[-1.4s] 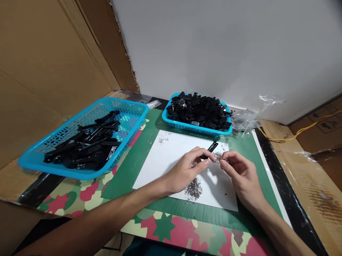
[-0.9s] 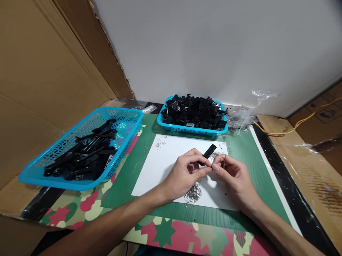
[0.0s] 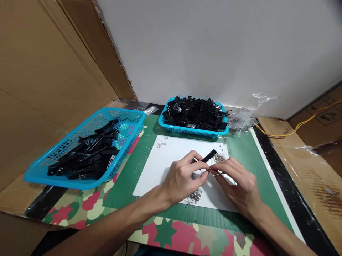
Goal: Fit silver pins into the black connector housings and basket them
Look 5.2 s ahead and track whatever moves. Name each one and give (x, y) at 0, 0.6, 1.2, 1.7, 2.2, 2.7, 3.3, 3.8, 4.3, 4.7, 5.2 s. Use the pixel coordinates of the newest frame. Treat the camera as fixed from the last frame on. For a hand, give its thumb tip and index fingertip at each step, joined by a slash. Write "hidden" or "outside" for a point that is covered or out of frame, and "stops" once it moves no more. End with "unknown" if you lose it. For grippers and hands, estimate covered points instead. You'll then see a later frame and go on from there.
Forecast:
black connector housing: (207, 158) (203, 151) (206, 154) (209, 156) (206, 154) (207, 160) (210, 172) stops
left hand: (205, 171)/(210, 169) (203, 163)/(207, 162) (206, 168)/(210, 165) (214, 170)/(214, 169) (208, 167)/(209, 167) (208, 172)/(209, 173) (213, 179)/(214, 176) (214, 179)/(216, 175) (214, 179)/(214, 173) (211, 175)/(214, 172) (210, 175)/(211, 171)
right hand: (216, 172)/(210, 172) (217, 167)/(216, 168) (220, 166)/(219, 171) (213, 164)/(212, 169) (214, 169)/(209, 166) (214, 173)/(210, 175) (219, 166)/(219, 172) (220, 168)/(217, 172) (219, 169)/(216, 172) (218, 166)/(218, 174) (228, 159)/(228, 161)

